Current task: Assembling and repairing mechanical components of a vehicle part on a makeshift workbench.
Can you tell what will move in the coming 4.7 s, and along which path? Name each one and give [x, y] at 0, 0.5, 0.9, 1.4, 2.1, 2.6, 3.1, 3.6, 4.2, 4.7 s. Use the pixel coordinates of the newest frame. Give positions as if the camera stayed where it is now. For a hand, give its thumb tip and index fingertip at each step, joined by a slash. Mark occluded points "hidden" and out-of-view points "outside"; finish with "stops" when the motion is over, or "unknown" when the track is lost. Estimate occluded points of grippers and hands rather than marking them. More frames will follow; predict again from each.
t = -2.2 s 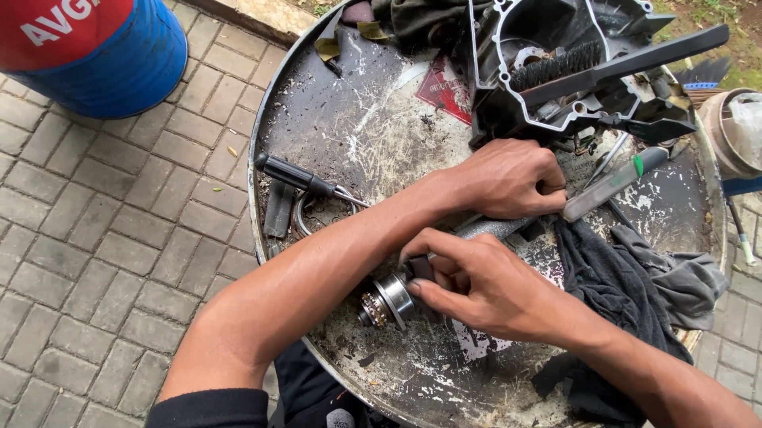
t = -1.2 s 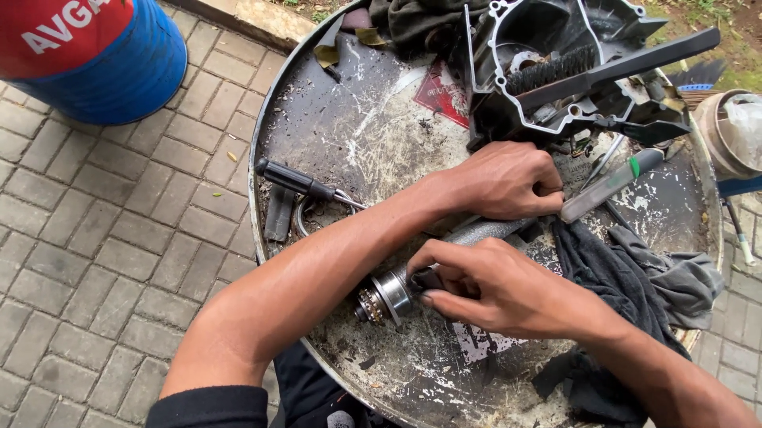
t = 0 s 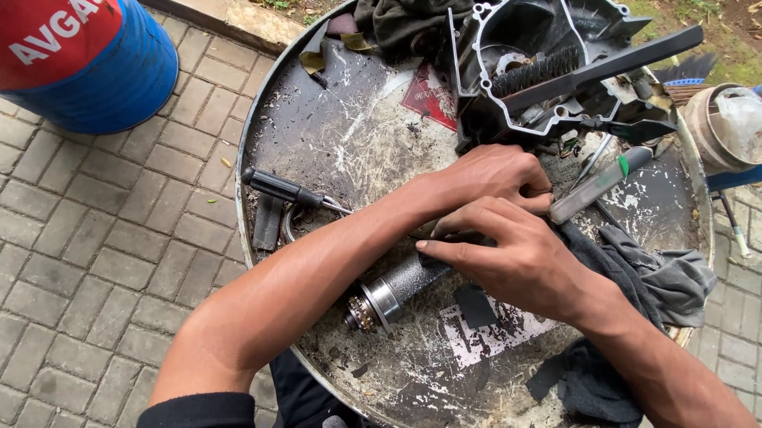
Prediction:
small folded piece of sandpaper: [433, 256] [401, 289] [396, 294] [395, 303] [404, 295] [414, 287] [436, 278] [427, 289] [408, 280] [416, 288]
left hand: [537, 196]/[509, 188] [547, 200]/[511, 199] [549, 200]/[513, 197] [548, 201]/[510, 198] [550, 200]/[514, 197] [550, 199]/[511, 200] [544, 199]/[512, 197] [546, 201]/[515, 197] [559, 205]/[509, 198] [559, 200]/[512, 200]
right hand: [451, 245]/[423, 246] [424, 311]/[410, 298] [437, 315]/[405, 302] [431, 318]/[401, 307] [435, 316]/[399, 303] [435, 306]/[401, 292] [446, 290]/[429, 284] [426, 307]/[413, 297] [407, 290]/[402, 266] [414, 299]/[397, 269]

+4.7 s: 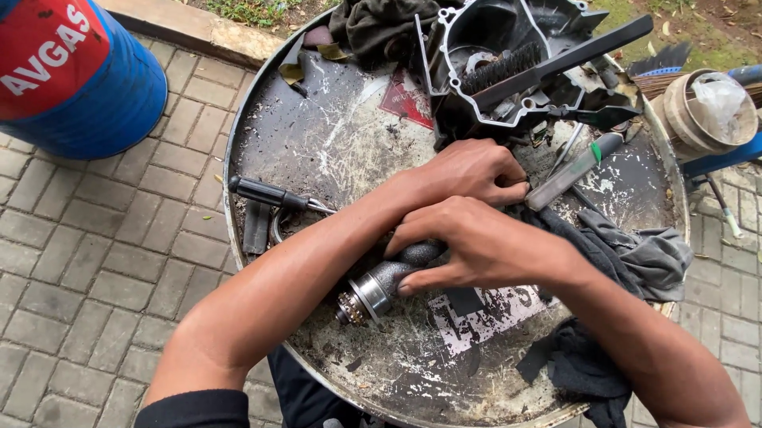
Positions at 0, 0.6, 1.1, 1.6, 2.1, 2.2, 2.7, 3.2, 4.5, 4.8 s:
small folded piece of sandpaper: [400, 278] [397, 283] [403, 270] [428, 246] [416, 261] [405, 274] [397, 270] [413, 262] [405, 272] [429, 251]
left hand: [534, 187]/[490, 190] [535, 189]/[488, 192] [536, 190]/[489, 189] [532, 193]/[489, 191] [533, 192]/[491, 191] [531, 190]/[488, 192] [534, 185]/[489, 193] [518, 184]/[489, 183] [520, 186]/[488, 190] [504, 189]/[485, 194]
right hand: [399, 288]/[381, 262] [390, 301]/[376, 257] [401, 273]/[386, 274] [415, 254]/[395, 230] [413, 268]/[406, 264] [403, 282]/[394, 275] [390, 284]/[389, 262] [402, 282]/[410, 263] [425, 272]/[407, 267] [447, 256]/[436, 247]

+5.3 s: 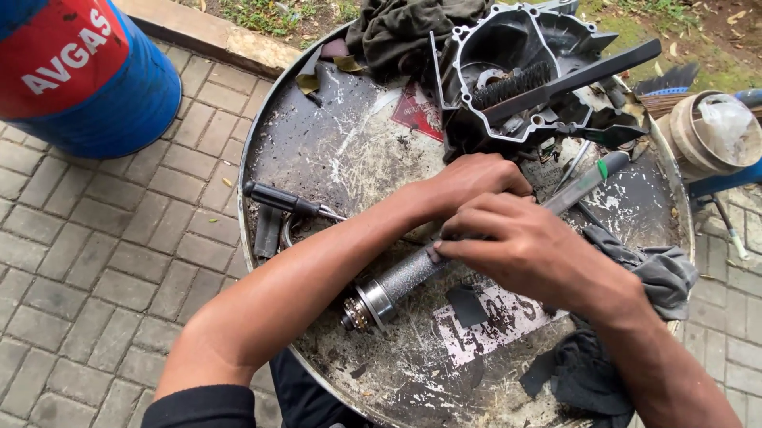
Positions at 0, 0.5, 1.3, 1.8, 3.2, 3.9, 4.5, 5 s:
small folded piece of sandpaper: [435, 254] [423, 266] [413, 275] [414, 263] [408, 310] [412, 301] [411, 306] [433, 275]
left hand: [523, 199]/[492, 208] [496, 214]/[493, 210] [511, 205]/[489, 202] [507, 201]/[484, 200] [533, 203]/[493, 206] [528, 199]/[491, 210] [528, 196]/[489, 206] [524, 191]/[489, 203]
right hand: [451, 257]/[437, 248] [447, 269]/[428, 261] [427, 277]/[418, 272] [428, 263]/[423, 258] [422, 314]/[415, 312] [426, 308]/[426, 305] [424, 315]/[417, 310] [444, 280]/[437, 276]

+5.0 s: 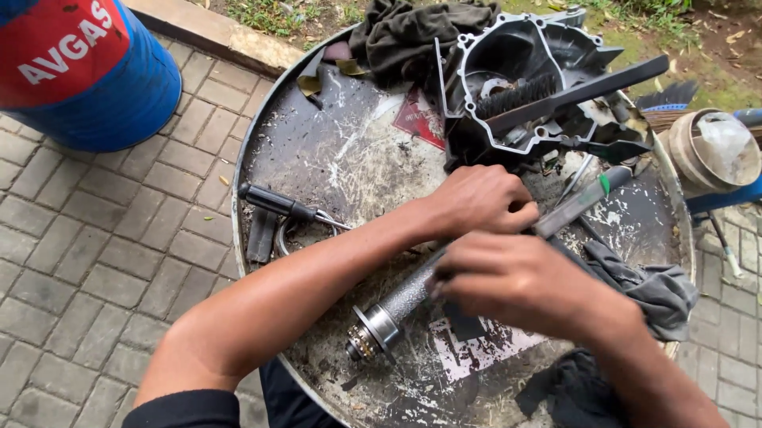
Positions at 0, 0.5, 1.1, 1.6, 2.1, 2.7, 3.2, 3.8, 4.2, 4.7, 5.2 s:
small folded piece of sandpaper: [436, 289] [422, 298] [432, 286] [416, 302] [399, 301] [428, 274] [440, 290] [418, 318] [434, 312] [462, 276] [420, 322]
left hand: [531, 205]/[494, 215] [533, 208]/[497, 216] [530, 206]/[495, 210] [534, 209]/[499, 214] [532, 206]/[497, 211] [534, 207]/[496, 216] [531, 203]/[495, 214] [543, 193]/[495, 210] [551, 205]/[503, 224] [547, 196]/[497, 217] [544, 193]/[495, 213]
right hand: [447, 295]/[440, 290] [431, 314]/[426, 303] [449, 296]/[442, 290] [423, 318]/[424, 308] [407, 317]/[405, 306] [456, 290]/[444, 277] [437, 307]/[438, 290] [423, 332]/[420, 312] [431, 315]/[437, 309] [465, 288]/[470, 275] [434, 342]/[432, 324]

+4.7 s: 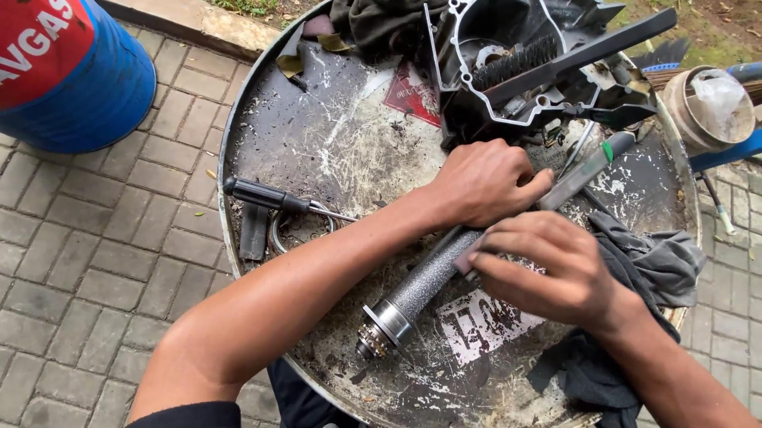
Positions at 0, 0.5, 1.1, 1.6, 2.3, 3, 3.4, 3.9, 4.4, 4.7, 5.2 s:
metal steering stem with bearing: [435, 267] [431, 267] [433, 270] [433, 269] [429, 271] [431, 270] [432, 270] [433, 269] [433, 269] [433, 268] [427, 250]
small folded piece of sandpaper: [467, 262] [427, 314] [448, 276] [417, 314] [421, 313] [420, 304] [412, 319] [426, 281] [435, 279] [454, 270] [510, 245]
right hand: [471, 275]/[475, 261] [443, 333]/[439, 314] [461, 294]/[457, 275] [434, 330]/[428, 318] [430, 332]/[426, 313] [435, 306]/[423, 305] [429, 327]/[421, 321] [451, 301]/[435, 280] [450, 308]/[442, 287] [460, 287]/[464, 277] [510, 253]/[519, 242]

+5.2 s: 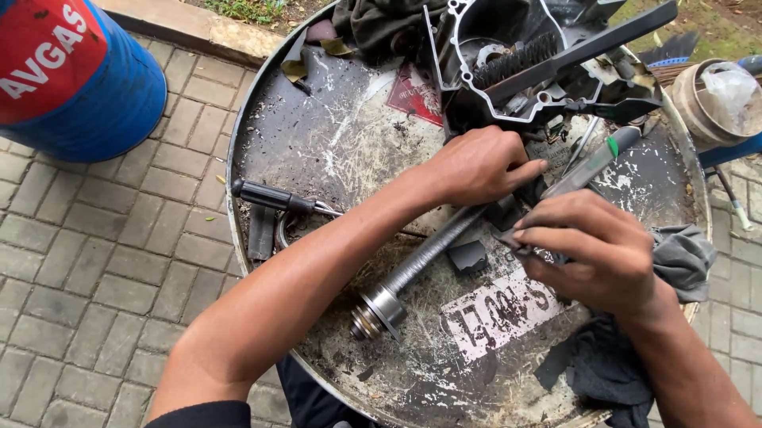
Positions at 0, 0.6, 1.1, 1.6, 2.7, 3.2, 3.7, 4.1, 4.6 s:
metal steering stem with bearing: [431, 248] [435, 265] [444, 282] [442, 282] [441, 259] [444, 262] [443, 268] [441, 263] [435, 261]
small folded piece of sandpaper: [512, 240] [461, 280] [502, 271] [495, 274] hidden [481, 314] [476, 296] [508, 235] [469, 252]
left hand: [548, 166]/[497, 180] [574, 173]/[509, 204] [588, 191]/[524, 221] [566, 176]/[516, 205] [498, 212]/[498, 212] [519, 210]/[498, 209] [520, 209]/[503, 200] [518, 205]/[498, 203] [523, 198]/[493, 200]
right hand: [513, 249]/[521, 238] [474, 303]/[467, 286] [502, 276]/[509, 267] [498, 282]/[500, 270] [424, 372]/[427, 365] [490, 326]/[480, 307] [486, 308]/[484, 290] [504, 247]/[515, 242] [487, 269]/[476, 257]

